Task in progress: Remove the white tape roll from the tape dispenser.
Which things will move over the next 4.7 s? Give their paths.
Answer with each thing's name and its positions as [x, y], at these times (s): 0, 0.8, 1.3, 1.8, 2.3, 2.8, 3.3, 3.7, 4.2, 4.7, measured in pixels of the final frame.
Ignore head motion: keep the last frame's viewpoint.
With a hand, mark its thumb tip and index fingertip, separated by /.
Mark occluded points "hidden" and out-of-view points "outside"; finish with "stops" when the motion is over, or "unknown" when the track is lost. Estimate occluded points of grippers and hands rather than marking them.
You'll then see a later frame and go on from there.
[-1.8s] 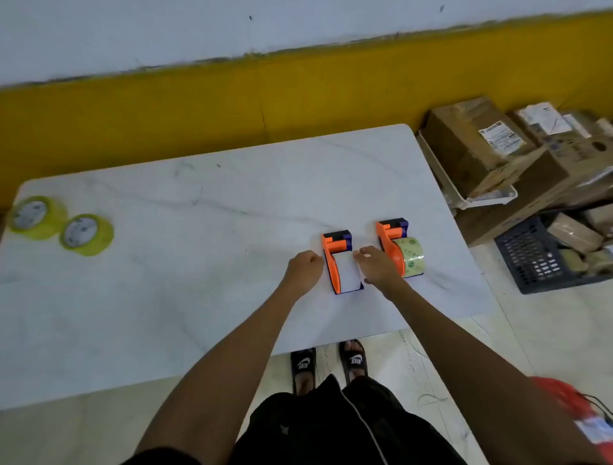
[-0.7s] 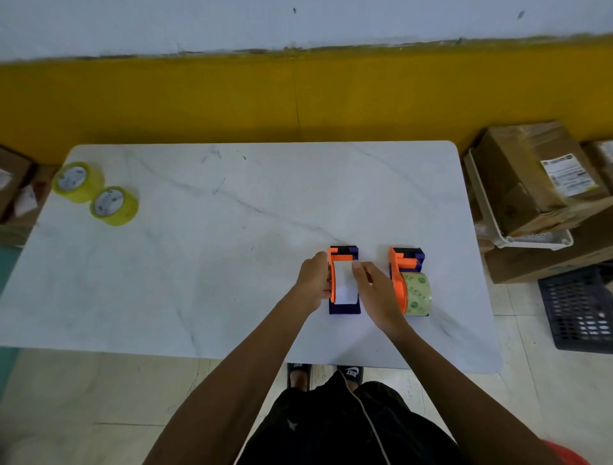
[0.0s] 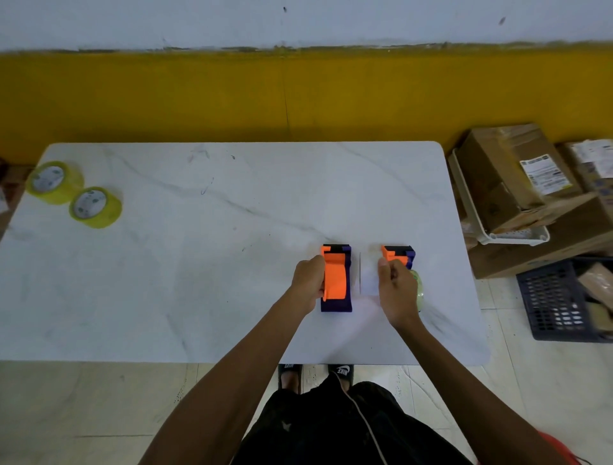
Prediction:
white tape roll: [371, 275] [363, 261] [357, 206] [346, 181] [301, 202] [164, 253] [32, 297] [67, 268] [106, 206] [118, 194]
left hand: [322, 266]/[330, 268] [326, 256]/[332, 266] [349, 195]/[355, 201] [336, 167]/[342, 169] [290, 193]/[297, 196] [138, 250]/[146, 259] outside [34, 267]/[26, 268] [77, 194]/[87, 197] [98, 184]/[98, 183]
right hand: [383, 261]/[384, 280] [377, 246]/[379, 270] [375, 189]/[378, 216] [364, 163]/[363, 192] [313, 180]/[320, 206] [158, 231]/[179, 251] [3, 284]/[48, 299] [47, 252]/[80, 268] [99, 186]/[115, 206] [112, 173]/[121, 193]

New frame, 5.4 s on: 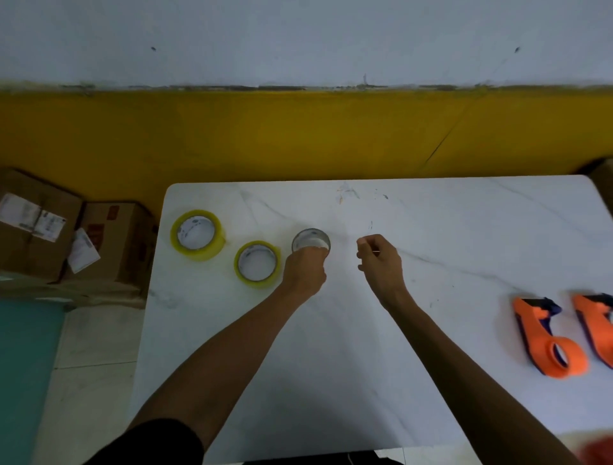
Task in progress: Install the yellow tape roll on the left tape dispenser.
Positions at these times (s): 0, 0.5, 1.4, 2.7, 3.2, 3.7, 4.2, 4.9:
yellow tape roll: [258, 264] [258, 264] [262, 251] outside outside outside [610, 349] [610, 349]
left hand: [320, 264]/[320, 246] [319, 264]/[319, 255] [265, 265]/[264, 263] outside outside outside outside [603, 348]/[608, 345]
right hand: [362, 241]/[358, 248] [352, 246]/[348, 253] [345, 247]/[339, 252] outside outside outside outside outside

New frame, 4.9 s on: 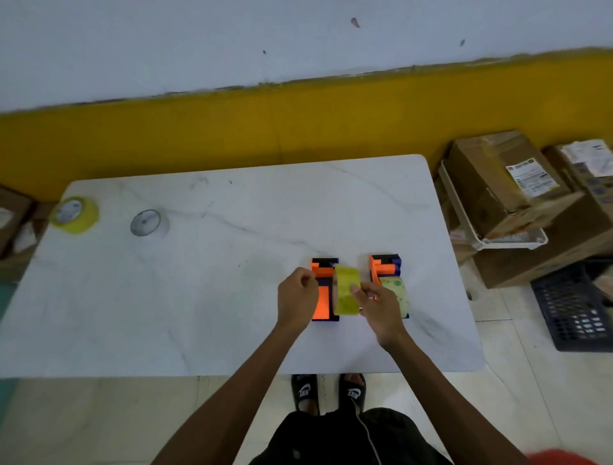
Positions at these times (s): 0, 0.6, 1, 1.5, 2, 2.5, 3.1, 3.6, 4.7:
yellow tape roll: [347, 290] [344, 292] [339, 294] [326, 297] [321, 298] [323, 298] [325, 299] [325, 296] [315, 295]
left hand: [309, 281]/[317, 279] [308, 297]/[312, 301] [309, 293]/[314, 295] [312, 296]/[318, 300] [310, 298]/[314, 298] [309, 298]/[311, 304] [321, 286]/[314, 302] [336, 292]/[313, 298] [328, 294]/[299, 295]
right hand: [351, 286]/[348, 293] [350, 288]/[350, 303] [343, 290]/[340, 297] [332, 291]/[333, 310] [334, 279]/[334, 297] [321, 271]/[321, 274] [319, 270]/[325, 277] [327, 273]/[331, 279] [324, 262]/[327, 266]

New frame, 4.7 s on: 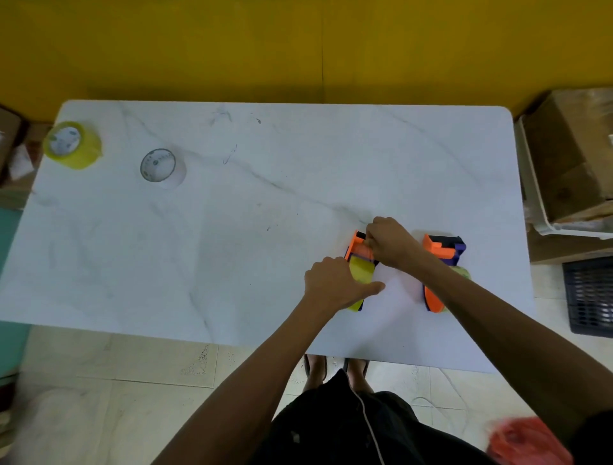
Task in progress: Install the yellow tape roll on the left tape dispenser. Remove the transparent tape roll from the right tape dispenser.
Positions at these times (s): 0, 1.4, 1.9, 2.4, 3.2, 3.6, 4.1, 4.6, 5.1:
yellow tape roll: [361, 278] [344, 272] [353, 258] [360, 269] [365, 265] [373, 263] [363, 277] stops
orange and blue tape dispenser: [360, 266] [361, 247] [368, 238] [364, 257] [364, 257] [368, 252] [364, 257] stops
left hand: [382, 283]/[343, 277] [355, 288]/[335, 277] [373, 269]/[352, 266] [381, 252]/[357, 269] [389, 264]/[358, 270] [391, 255]/[372, 242] [430, 278]/[439, 284] [441, 284]/[450, 288] [450, 271]/[457, 276]
right hand: [373, 238]/[376, 243] [361, 236]/[356, 237] [372, 240]/[353, 239] [388, 262]/[360, 265] [390, 290]/[372, 319] [460, 282]/[447, 287] [489, 279]/[478, 282] [484, 269]/[468, 283] [481, 263]/[470, 276]

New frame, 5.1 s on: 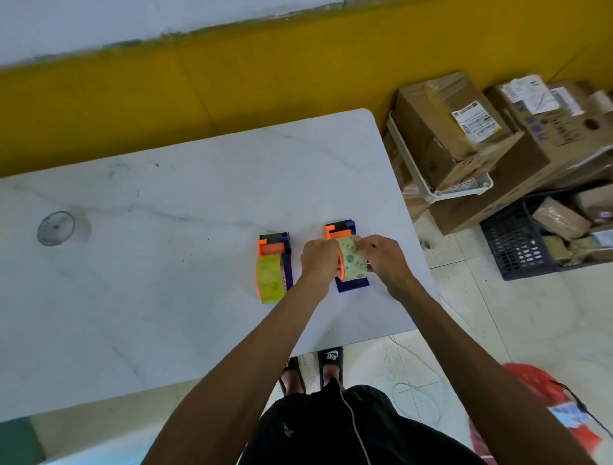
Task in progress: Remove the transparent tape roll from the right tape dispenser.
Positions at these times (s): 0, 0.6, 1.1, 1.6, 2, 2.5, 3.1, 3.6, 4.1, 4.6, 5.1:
transparent tape roll with green print: [352, 258] [377, 252] [395, 249] [385, 232] [307, 229] [154, 306] outside outside outside outside outside
left hand: [333, 251]/[344, 253] [332, 253]/[341, 252] [337, 276]/[342, 277] [325, 247]/[330, 250] [293, 231]/[303, 233] [130, 320]/[149, 319] outside outside outside outside outside
right hand: [356, 237]/[353, 250] [387, 242]/[384, 244] [405, 236]/[402, 238] [393, 216]/[389, 220] [309, 214]/[306, 222] [142, 295]/[142, 304] outside outside outside outside outside

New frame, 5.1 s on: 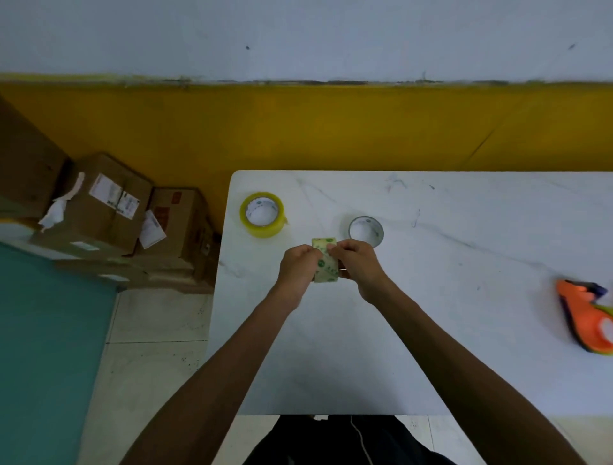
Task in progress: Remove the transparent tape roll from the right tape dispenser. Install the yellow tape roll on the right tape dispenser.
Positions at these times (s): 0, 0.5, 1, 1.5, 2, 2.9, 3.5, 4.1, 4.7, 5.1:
yellow tape roll: [262, 214] [262, 214] [262, 214] [262, 214] [262, 214] [262, 210] [308, 212] [350, 212] [571, 280] outside
transparent tape roll with green print: [325, 260] [318, 249] [311, 223] [317, 233] [318, 238] stops
left hand: [317, 254]/[325, 256] [317, 245]/[318, 251] [319, 238]/[321, 239] [330, 246]/[325, 244] [286, 212]/[281, 212] [272, 223]/[269, 214] [302, 216]/[307, 210] [351, 203]/[351, 199] [590, 274]/[587, 271] outside
right hand: [330, 246]/[331, 253] [324, 236]/[324, 242] [347, 231]/[345, 231] [348, 235]/[345, 236] [344, 232]/[339, 234] [342, 230]/[337, 233] [319, 202]/[316, 202] [370, 200]/[363, 198] outside/[610, 280] outside

